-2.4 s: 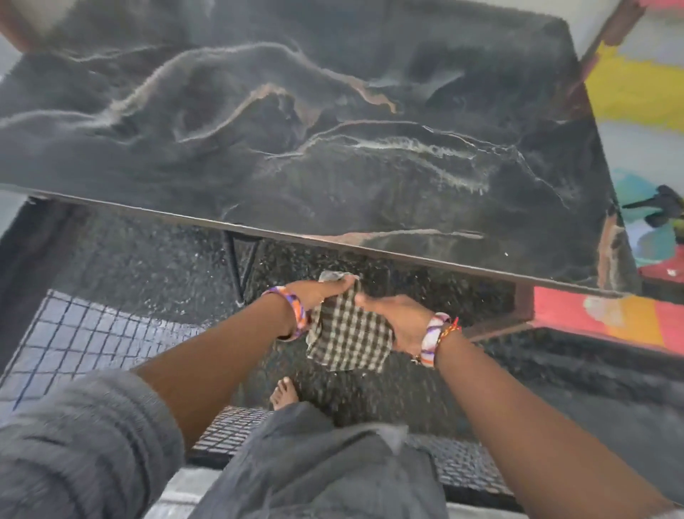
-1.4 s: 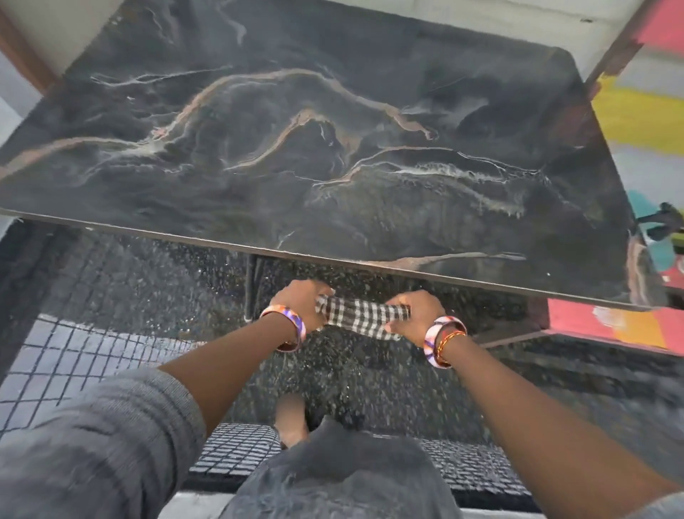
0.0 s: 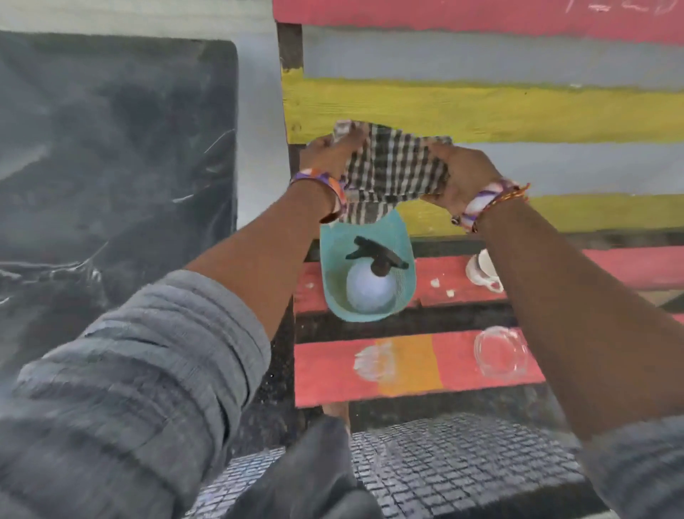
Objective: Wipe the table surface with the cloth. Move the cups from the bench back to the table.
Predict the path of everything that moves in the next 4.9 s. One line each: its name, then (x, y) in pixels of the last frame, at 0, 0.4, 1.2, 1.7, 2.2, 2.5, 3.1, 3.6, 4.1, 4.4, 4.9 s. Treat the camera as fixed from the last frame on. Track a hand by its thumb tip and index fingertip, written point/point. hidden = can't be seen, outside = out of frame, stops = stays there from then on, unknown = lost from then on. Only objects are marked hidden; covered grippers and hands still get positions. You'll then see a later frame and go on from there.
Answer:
checkered cloth: (387, 169) (369, 228) (358, 249) stops
white ceramic cup: (484, 270) (484, 270) (484, 270) (494, 267) (486, 266) (496, 205) (210, 209) outside outside outside outside
white ceramic cup: hidden (527, 249) (527, 249) (533, 260) (533, 263) (550, 201) (279, 186) outside outside outside outside
left hand: (368, 120)/(336, 138) (354, 216)/(348, 202) (375, 209)/(376, 213) (506, 254)/(493, 238) (506, 264)/(500, 245) (503, 180)/(508, 189) (218, 206)/(213, 197) outside outside outside outside
right hand: (418, 143)/(413, 150) (388, 221)/(390, 200) (402, 219)/(389, 216) (519, 271)/(510, 235) (524, 262)/(517, 253) (538, 187)/(534, 191) (280, 153)/(268, 162) outside outside outside outside

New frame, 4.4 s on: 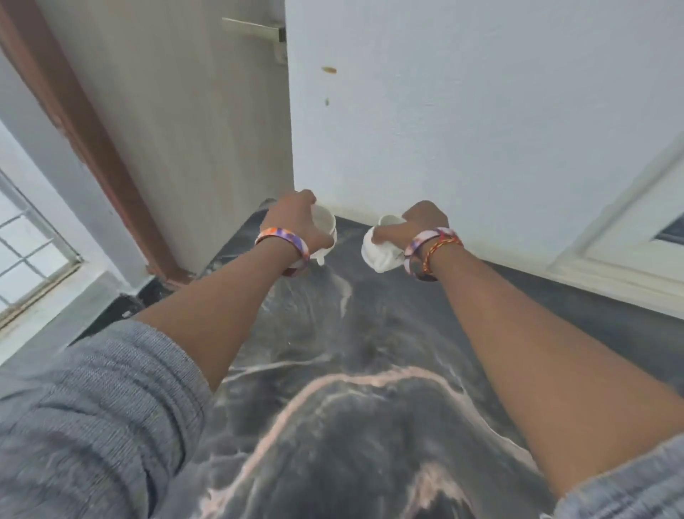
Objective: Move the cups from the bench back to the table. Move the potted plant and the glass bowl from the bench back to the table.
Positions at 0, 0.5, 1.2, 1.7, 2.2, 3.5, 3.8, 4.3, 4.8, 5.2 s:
white ceramic cup: (320, 231) (306, 220) (298, 222) stops
white ceramic cup: (384, 246) (338, 230) stops
left hand: (330, 237)/(313, 203) (308, 222)/(301, 197) (461, 294)/(473, 273) outside outside outside outside unknown
right hand: (372, 231)/(395, 234) (323, 225)/(348, 217) (484, 293)/(484, 296) outside outside outside outside unknown

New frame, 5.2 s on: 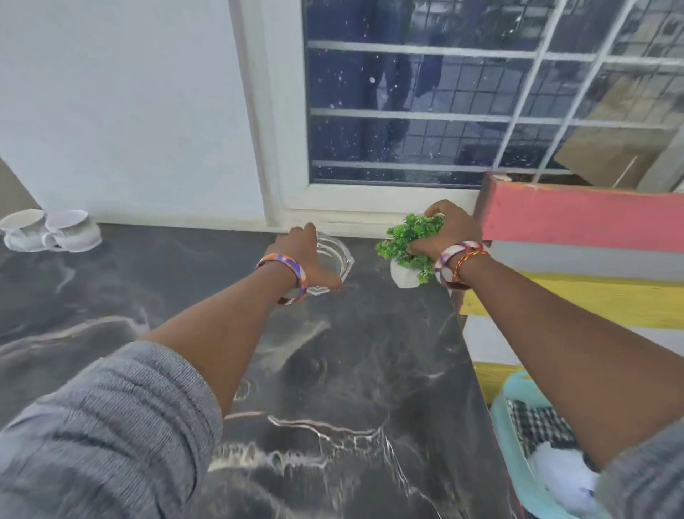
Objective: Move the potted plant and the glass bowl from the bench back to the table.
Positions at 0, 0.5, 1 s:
clear glass bowl: (326, 262) (313, 252) (304, 250)
small green potted plant: (411, 250) (379, 235) (373, 235)
left hand: (339, 284)/(313, 238) (322, 270)/(303, 232) (292, 248)/(279, 218)
right hand: (410, 244)/(421, 217) (372, 236)/(391, 217) (376, 242)/(404, 205)

